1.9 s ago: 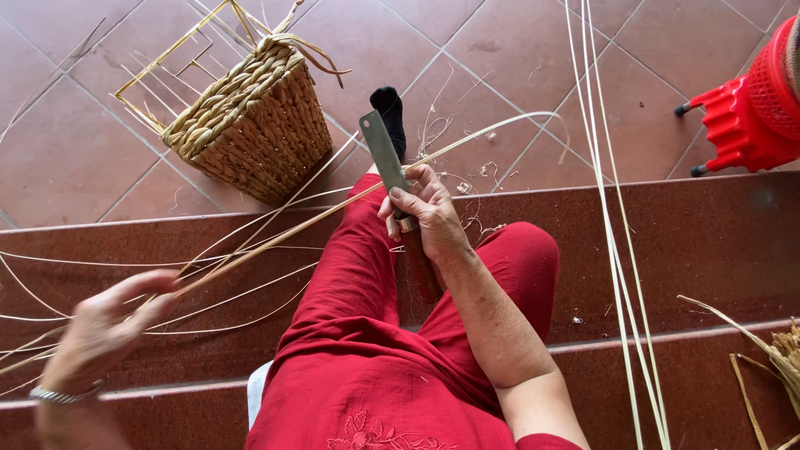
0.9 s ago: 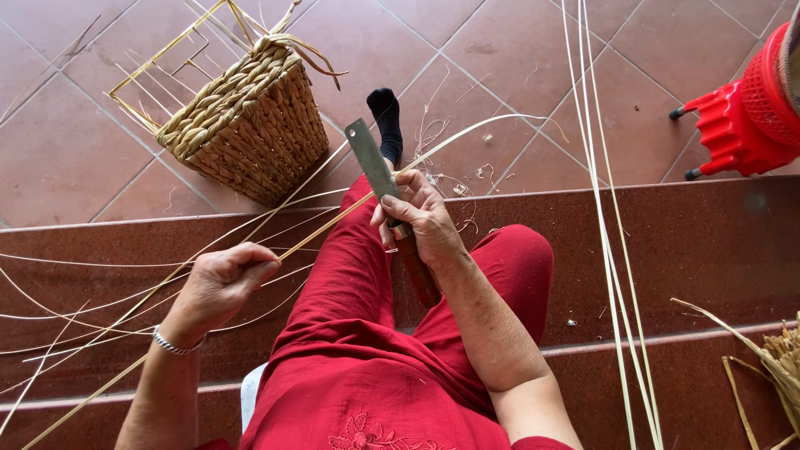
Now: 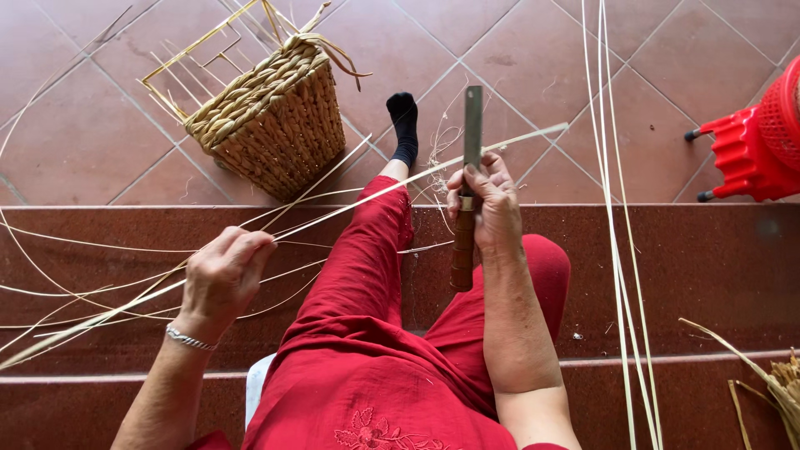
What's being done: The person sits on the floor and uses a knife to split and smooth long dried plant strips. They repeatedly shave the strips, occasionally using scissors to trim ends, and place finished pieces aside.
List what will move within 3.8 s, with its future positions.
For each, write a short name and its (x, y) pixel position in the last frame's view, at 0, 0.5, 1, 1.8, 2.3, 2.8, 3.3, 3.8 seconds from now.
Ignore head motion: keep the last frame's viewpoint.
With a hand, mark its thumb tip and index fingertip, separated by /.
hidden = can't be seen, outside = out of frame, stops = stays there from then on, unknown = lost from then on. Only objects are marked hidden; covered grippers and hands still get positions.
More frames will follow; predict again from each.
wooden-handled knife: (469, 190) (389, 246) (401, 230) (397, 239) (396, 240) (426, 222) (380, 243) (408, 225)
thin shaved plant strip: (278, 236) (321, 240) (319, 244) (327, 237) (326, 233) (329, 232) (336, 243) (319, 255)
left hand: (273, 247)/(267, 239) (316, 246)/(320, 250) (313, 250)/(318, 253) (323, 245)/(327, 245) (322, 241)/(325, 241) (326, 240)/(330, 239) (331, 253)/(336, 255) (301, 269)/(307, 273)
right hand: (472, 163)/(475, 156) (383, 231)/(369, 201) (396, 207)/(391, 179) (390, 220)/(384, 186) (391, 219)/(380, 192) (420, 196)/(419, 165) (373, 228)/(370, 214) (404, 209)/(403, 195)

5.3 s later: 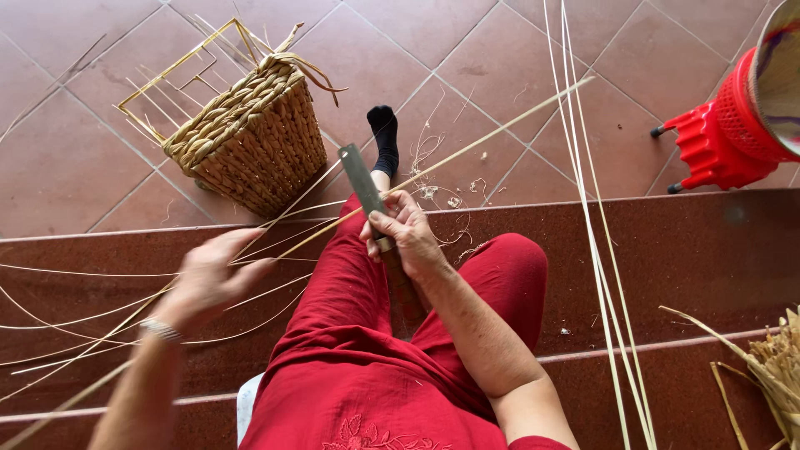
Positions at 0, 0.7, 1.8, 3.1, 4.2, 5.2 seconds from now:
wooden-handled knife: (380, 233) (413, 215) (494, 178) (489, 193) (481, 246) (646, 296)
thin shaved plant strip: (294, 249) (275, 251) hidden (202, 321) hidden hidden
thick unsplit plant strip: (604, 225) (604, 225) (604, 225) (604, 225) (604, 225) (627, 287)
left hand: (267, 266)/(256, 230) (268, 260)/(269, 258) unknown
right hand: (377, 212)/(381, 202) (410, 195)/(415, 184) (498, 155)/(498, 146) (489, 170)/(488, 168) (479, 217)/(472, 210) (628, 293)/(627, 297)

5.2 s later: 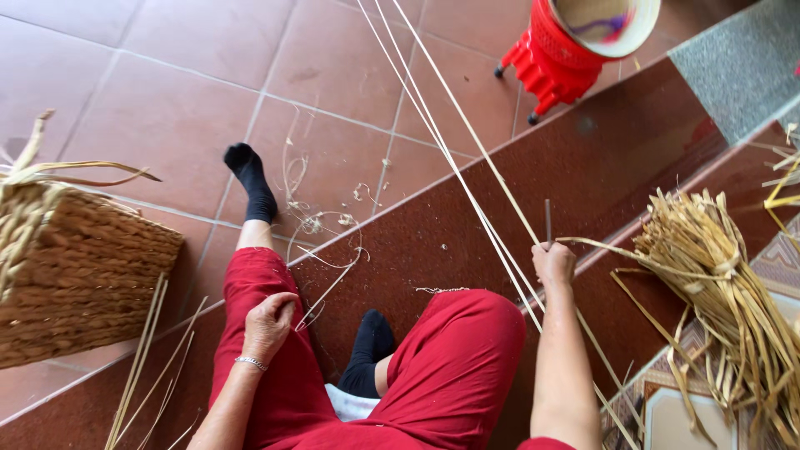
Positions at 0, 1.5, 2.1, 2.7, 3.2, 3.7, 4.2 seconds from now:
wooden-handled knife: (549, 238) (454, 278) (520, 276) (492, 293) (328, 378) (322, 379) (338, 358)
thick unsplit plant strip: (531, 235) (162, 319) (203, 322) (179, 346) outside outside outside
left hand: (292, 302)/(294, 296) (167, 292)/(156, 293) (47, 331)/(46, 331) (47, 334)/(49, 328) (285, 317)/(280, 302) (285, 319)/(284, 315) (290, 319)/(290, 311)
right hand: (534, 242)/(535, 244) (486, 219)/(446, 203) (556, 224)/(499, 195) (517, 236)/(462, 209) (362, 283)/(297, 288) (360, 306)/(305, 289) (374, 305)/(328, 282)

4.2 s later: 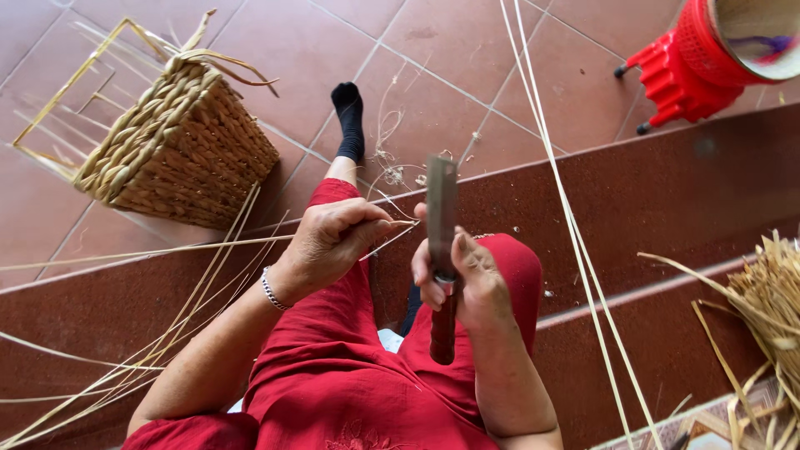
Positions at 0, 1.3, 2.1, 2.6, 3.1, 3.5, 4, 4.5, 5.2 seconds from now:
wooden-handled knife: (441, 260) (546, 372) stops
black metal scissors: outside outside outside outside (436, 212) (400, 200) (416, 244) (416, 278) (448, 269)
thick unsplit plant strip: (206, 246) (302, 219) (381, 204) (296, 226) (229, 243) (218, 245) (219, 252) (192, 269) (237, 265)
left hand: (388, 229)/(389, 222) (317, 195)/(311, 206) (373, 206)/(377, 202) (414, 203)/(412, 201) (395, 207)/(394, 200) (401, 215)/(398, 211) (401, 218)/(398, 215) (405, 221)/(403, 216) (405, 224)/(405, 218)
right hand: (471, 233)/(428, 205) (594, 391)/(588, 397) (636, 431)/(629, 436) (704, 339)/(647, 286) (427, 247)/(405, 218) (409, 253)/(407, 219) (406, 241)/(407, 234) (412, 241)/(406, 235) (411, 236)/(406, 230)

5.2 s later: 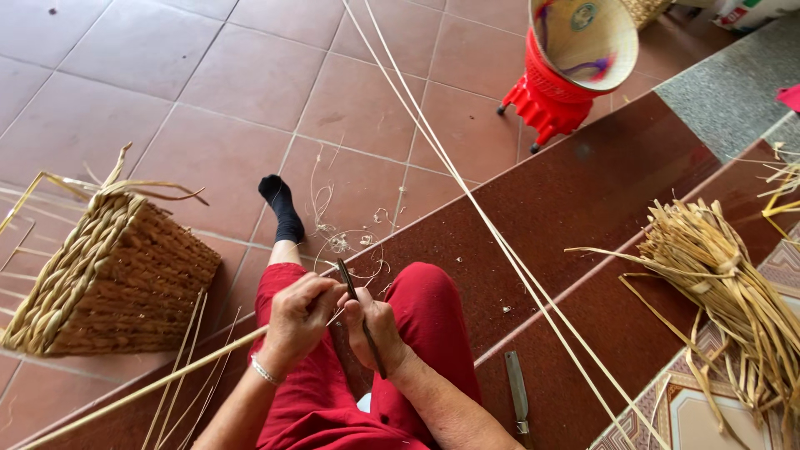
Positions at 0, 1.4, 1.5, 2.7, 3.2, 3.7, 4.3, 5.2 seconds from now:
wooden-handled knife: (519, 402) (519, 402) (519, 402) (523, 355) (356, 328) (356, 329) (359, 329) (355, 335)
black metal scissors: (361, 316) (534, 379) (538, 378) (587, 380) stops
thick unsplit plant strip: (175, 375) (281, 329) (281, 325) (145, 384) (147, 380) (166, 358) (171, 356) (173, 362)
left hand: (338, 291)/(337, 285) (293, 325)/(290, 312) (294, 315)/(292, 305) (316, 300)/(316, 300) (319, 321)/(322, 321) (328, 323)/(327, 324) (330, 324)/(328, 325) (332, 333)/(333, 337)
right hand: (345, 300)/(343, 296) (538, 398)/(537, 362) (523, 379)/(531, 364) (558, 324)/(527, 316) (377, 307)/(340, 316) (377, 312)/(341, 314) (379, 313)/(339, 317) (375, 322)/(333, 324)

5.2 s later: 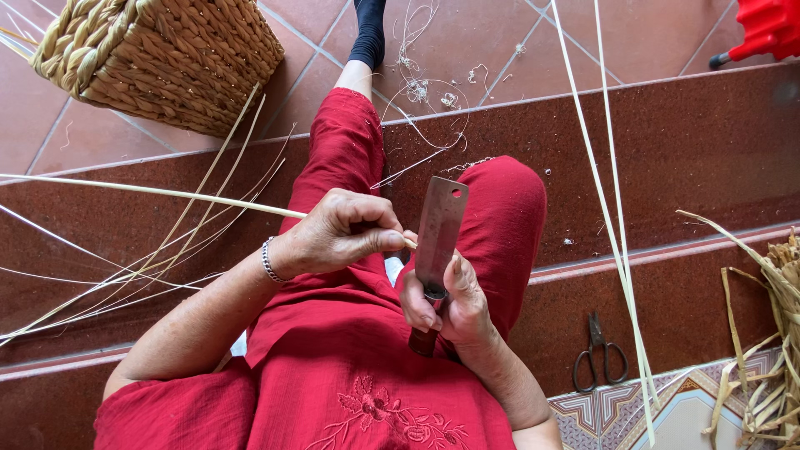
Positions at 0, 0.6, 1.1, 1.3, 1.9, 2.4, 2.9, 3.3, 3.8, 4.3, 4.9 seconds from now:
wooden-handled knife: (435, 267) (433, 268) (430, 259) (431, 266) (435, 270) (437, 264) (437, 257) (438, 266) (451, 261) (454, 258) (465, 269)
thick unsplit plant strip: (206, 198) (207, 197) (204, 207) (204, 217) (211, 222) (214, 233) (223, 215) (230, 205) (245, 223) (258, 220) (265, 236)
left hand: (403, 243)/(400, 244) (404, 253)/(405, 247) (402, 247)/(403, 244) (391, 253)/(392, 251) (400, 266)/(408, 259) (406, 264)/(407, 258) (411, 258)/(392, 256) (401, 263)/(379, 259) (421, 262)/(399, 259) (417, 263)/(405, 256) (409, 266)/(387, 267)
right hand: (464, 260)/(408, 233) (458, 270)/(413, 241) (456, 255)/(410, 237) (459, 263)/(403, 233) (461, 270)/(404, 247) (466, 261)/(404, 245) (466, 249)/(411, 241) (468, 275)/(405, 247) (475, 273)/(420, 251) (485, 261)/(430, 245) (491, 280)/(428, 255)

